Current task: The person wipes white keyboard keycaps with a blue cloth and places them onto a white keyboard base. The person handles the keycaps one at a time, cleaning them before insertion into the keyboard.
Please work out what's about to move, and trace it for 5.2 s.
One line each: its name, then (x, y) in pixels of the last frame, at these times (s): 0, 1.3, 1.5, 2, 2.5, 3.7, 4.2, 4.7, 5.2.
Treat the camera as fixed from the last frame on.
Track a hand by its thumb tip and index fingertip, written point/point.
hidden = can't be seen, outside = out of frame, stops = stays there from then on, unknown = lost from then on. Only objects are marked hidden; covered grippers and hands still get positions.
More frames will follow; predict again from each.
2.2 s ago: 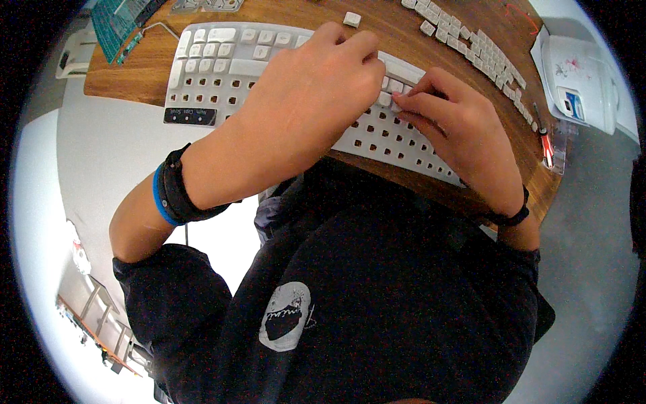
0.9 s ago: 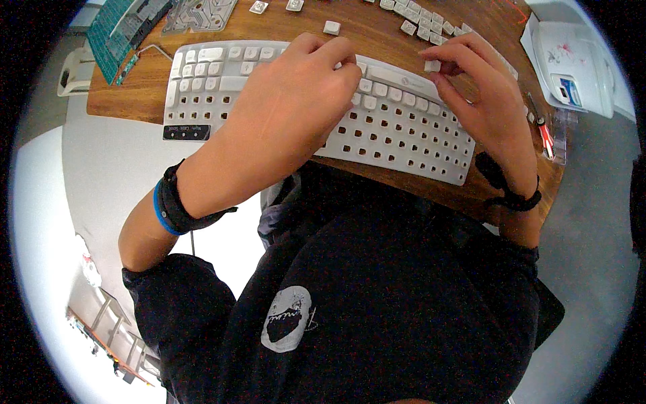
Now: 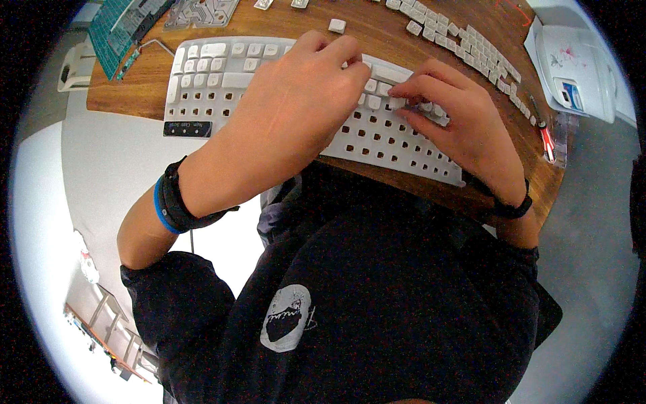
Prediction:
left hand: (328, 96)/(347, 77) (345, 100)/(349, 79) (344, 101)/(348, 80) (343, 100)/(349, 80) (341, 100)/(349, 78) (342, 100)/(349, 79) (344, 98)/(347, 80) (343, 96)/(348, 80) (347, 94)/(347, 76)
right hand: (404, 116)/(402, 95) (397, 120)/(399, 99) (397, 121)/(399, 100) (398, 120)/(398, 98) (410, 106)/(403, 83) (403, 118)/(396, 97) (402, 119)/(393, 105) (400, 119)/(391, 105) (400, 118)/(398, 102)

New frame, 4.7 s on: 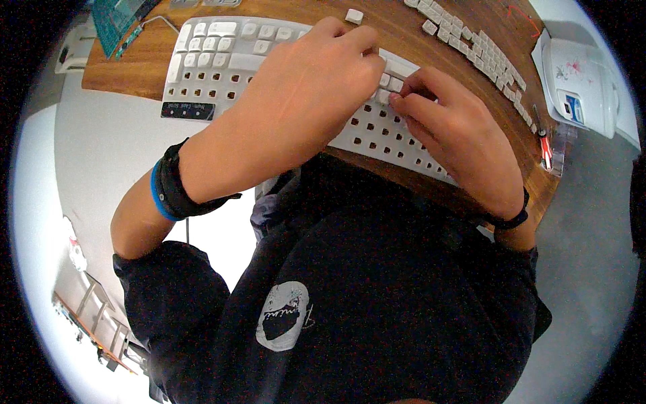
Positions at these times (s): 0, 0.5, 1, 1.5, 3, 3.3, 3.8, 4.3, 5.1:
white keycap: (395, 102) (400, 102) (401, 100) (395, 100) (414, 100) (421, 101) (416, 96) (405, 102) (400, 100)
right hand: (408, 116)/(401, 101) (408, 115)/(408, 99) (408, 113)/(411, 99) (410, 115)/(406, 105) (419, 110)/(408, 89) (423, 108)/(412, 86) (418, 106)/(412, 85) (413, 114)/(413, 96) (413, 119)/(408, 103)

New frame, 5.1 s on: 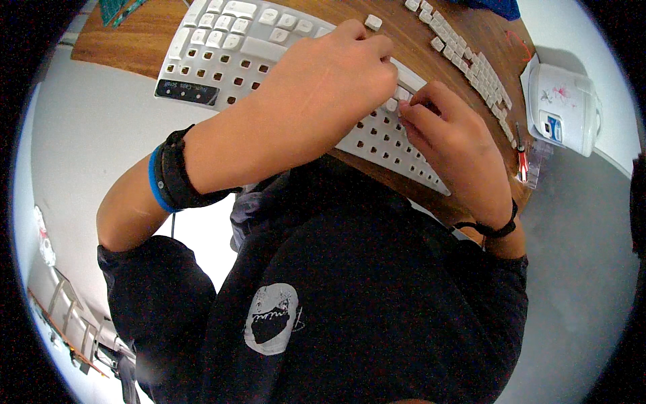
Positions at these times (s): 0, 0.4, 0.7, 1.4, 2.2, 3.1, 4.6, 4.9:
white keycap: (402, 109) (403, 112) (401, 110) (388, 101) (375, 96) (377, 98) hidden hidden
left hand: (365, 93)/(370, 74) (368, 95)/(371, 76) (367, 92)/(371, 76) (343, 94)/(356, 74) (349, 87)/(357, 71) (350, 90)/(358, 63) (350, 77)/(361, 59) (351, 73)/(365, 57)
right hand: (412, 128)/(410, 112) (412, 126)/(411, 111) (418, 128)/(408, 112) (383, 116)/(393, 97) (376, 109)/(390, 92) (378, 110)/(389, 84) (392, 104)/(389, 81) (385, 99)/(383, 75)

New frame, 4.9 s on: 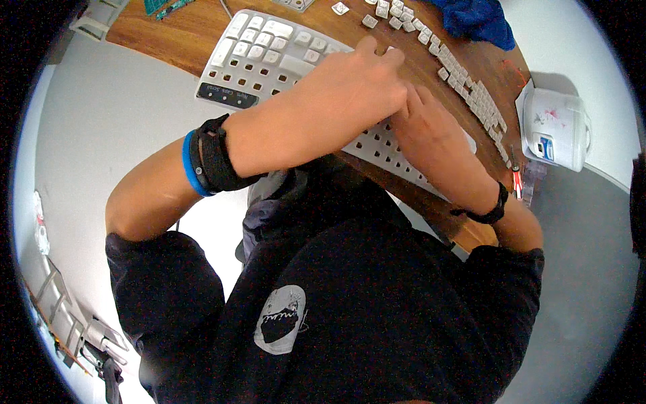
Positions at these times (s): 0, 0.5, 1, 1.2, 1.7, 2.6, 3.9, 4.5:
left hand: (368, 97)/(380, 83) (369, 100)/(376, 83) (364, 98)/(374, 85) (363, 98)/(372, 84) (364, 101)/(376, 86) (363, 99)/(374, 85) (398, 89)/(410, 78) (470, 68)/(470, 63)
right hand: (394, 121)/(393, 100) (413, 127)/(403, 113) (403, 124)/(406, 111) (403, 131)/(407, 121) (401, 128)/(401, 110) (400, 129)/(401, 113) (485, 89)/(481, 80) (478, 81)/(476, 70)

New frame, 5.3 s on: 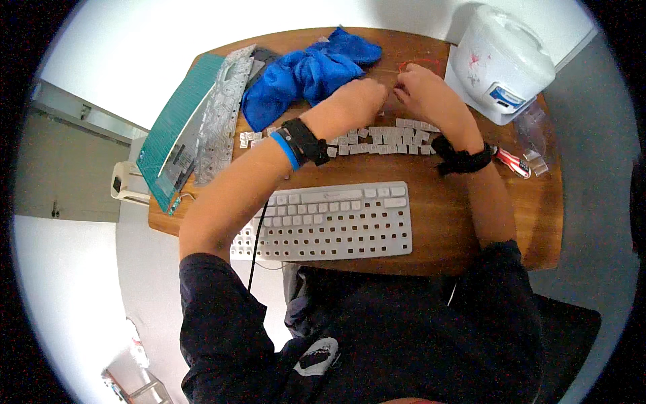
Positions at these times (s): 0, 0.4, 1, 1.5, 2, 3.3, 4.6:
white keycap: hidden (383, 86) (363, 74) (339, 73) (348, 76) (328, 81) hidden
blue cloth: (308, 73) (308, 73) (308, 73) (314, 67) (323, 70) (320, 73) (317, 74)
left hand: (373, 108)/(372, 105) (377, 94)/(374, 89) (354, 79)/(350, 75) (329, 88)/(328, 68) (317, 85)/(320, 72) (332, 94)/(323, 82) (318, 92)/(320, 86)
right hand: (397, 91)/(401, 88) (385, 87)/(387, 84) (354, 81)/(360, 74) (338, 79)/(344, 73) (343, 79)/(348, 74) (334, 83)/(338, 84) (334, 87)/(337, 83)

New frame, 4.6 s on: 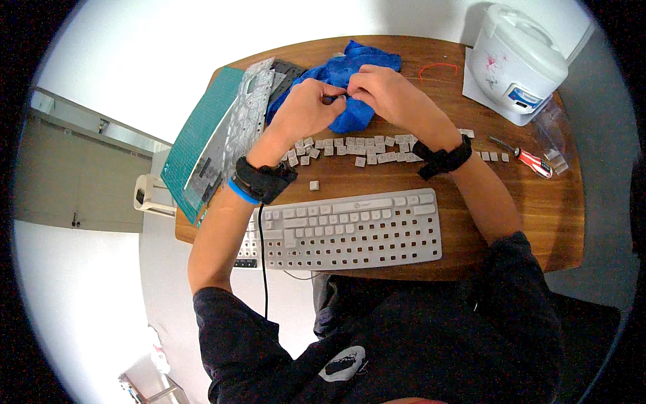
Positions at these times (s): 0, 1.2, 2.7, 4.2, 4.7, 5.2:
white keycap: hidden (366, 99) (362, 90) (362, 84) (369, 88) (379, 170)
white keycap: hidden (343, 99) (350, 84) (338, 115) (331, 156) (350, 223)
left hand: (341, 102)/(341, 95) (342, 102)/(341, 95) (355, 94)/(344, 82) (344, 123)/(343, 108) (332, 161)/(335, 148) (349, 231)/(350, 213)
right hand: (356, 97)/(359, 93) (363, 105)/(367, 93) (370, 86)/(371, 84) (362, 87)/(361, 80) (368, 96)/(366, 85) (385, 172)/(371, 162)

